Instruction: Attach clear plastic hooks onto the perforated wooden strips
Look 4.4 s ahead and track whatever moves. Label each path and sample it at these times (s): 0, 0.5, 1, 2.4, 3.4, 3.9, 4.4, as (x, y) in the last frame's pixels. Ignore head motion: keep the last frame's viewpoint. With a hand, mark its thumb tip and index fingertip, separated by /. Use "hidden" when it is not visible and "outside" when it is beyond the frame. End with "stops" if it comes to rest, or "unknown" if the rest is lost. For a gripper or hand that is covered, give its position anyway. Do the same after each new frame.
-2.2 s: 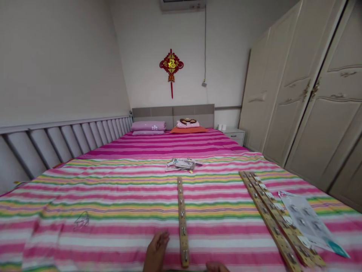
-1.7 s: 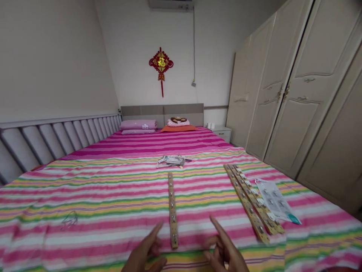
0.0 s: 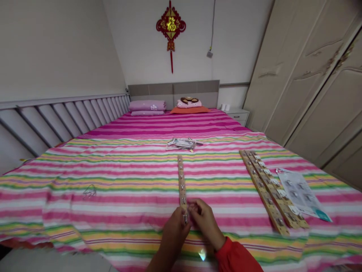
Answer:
perforated wooden strip: (183, 187) (182, 189) (183, 187) (175, 180) (161, 164) stops
bunch of clear plastic hooks: hidden hidden hidden (175, 181) (137, 174) (131, 180) (134, 179)
left hand: (188, 221)/(188, 217) (187, 214)/(184, 218) (188, 219)/(182, 219) (181, 185)/(182, 188) (141, 175)/(144, 172) (134, 184)/(135, 178) (129, 186)/(129, 187)
right hand: (189, 207)/(187, 203) (184, 201)/(183, 201) (187, 191)/(188, 199) (178, 174)/(186, 180) (171, 164)/(173, 169) (137, 170)/(140, 175) (146, 178)/(144, 179)

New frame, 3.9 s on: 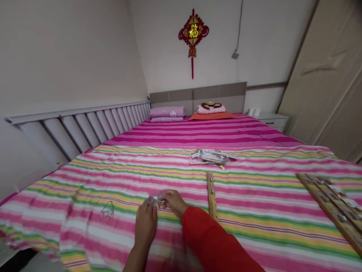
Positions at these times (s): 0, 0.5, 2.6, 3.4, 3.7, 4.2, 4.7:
perforated wooden strip: (213, 212) (213, 212) (213, 212) (237, 242) (203, 228) (198, 224) (188, 223)
perforated wooden strip: (330, 214) (330, 214) (330, 214) (330, 214) outside outside outside
left hand: (154, 206)/(155, 198) (149, 210)/(149, 211) (155, 176)/(158, 175) (213, 223)/(212, 218) (194, 218)/(191, 214) (213, 241)/(206, 227) outside/(227, 264)
right hand: (159, 190)/(163, 197) (169, 200)/(166, 202) (203, 190)/(201, 188) outside outside outside outside

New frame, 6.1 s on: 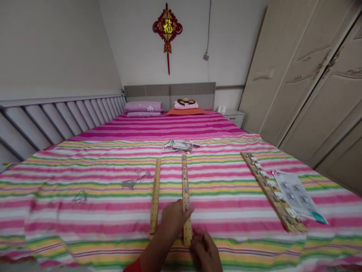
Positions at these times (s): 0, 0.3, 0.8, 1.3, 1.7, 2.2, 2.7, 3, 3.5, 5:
perforated wooden strip: (186, 196) (185, 196) (187, 198) (184, 188) stops
left hand: (189, 207)/(184, 211) (185, 204)/(185, 213) (186, 208)/(185, 212) (146, 179)/(147, 180) (130, 195)/(135, 191) (125, 201)/(130, 193) (184, 170)/(182, 169) (184, 168)/(183, 168) (184, 168)/(181, 168) (130, 176)/(133, 178)
right hand: (193, 236)/(193, 230) (188, 199)/(188, 193) (186, 182)/(188, 190) (180, 177)/(179, 180) (150, 185)/(147, 191) (174, 178)/(173, 177) (184, 173)/(185, 178) (187, 171)/(188, 174) unknown

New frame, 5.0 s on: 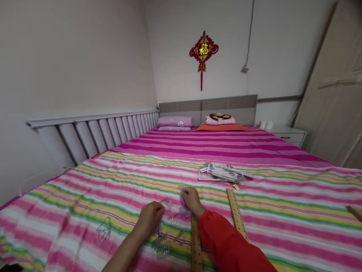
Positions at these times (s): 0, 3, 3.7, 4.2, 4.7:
perforated wooden strip: (240, 228) hidden hidden outside outside

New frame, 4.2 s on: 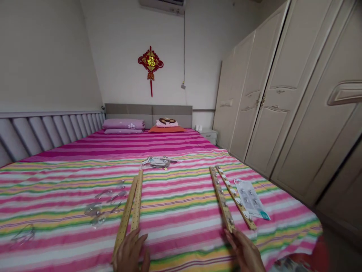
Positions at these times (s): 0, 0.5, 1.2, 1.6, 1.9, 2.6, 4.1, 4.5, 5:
perforated wooden strip: (221, 199) (170, 214) (167, 210) (167, 211) (169, 213) (165, 193) stops
left hand: (143, 248)/(144, 237) (172, 248)/(172, 239) (171, 235)/(168, 239) (176, 239)/(165, 237) (164, 208)/(159, 218) (168, 201)/(169, 206) (160, 182)/(164, 183) (165, 183)/(165, 183) (161, 185)/(163, 184)
right hand: (232, 230)/(232, 229) (177, 250)/(177, 245) (169, 228)/(168, 220) (170, 222)/(167, 221) (170, 216)/(169, 216) (176, 209)/(177, 209) (174, 180)/(176, 181) (166, 178)/(170, 173) (166, 173)/(166, 171)

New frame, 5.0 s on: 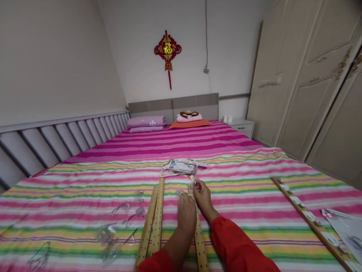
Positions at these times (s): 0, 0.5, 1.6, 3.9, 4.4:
left hand: (188, 202)/(190, 199) (188, 203)/(191, 201) (98, 210)/(101, 214) outside unknown
right hand: (194, 186)/(194, 181) (190, 185)/(192, 180) (144, 202)/(141, 198) unknown

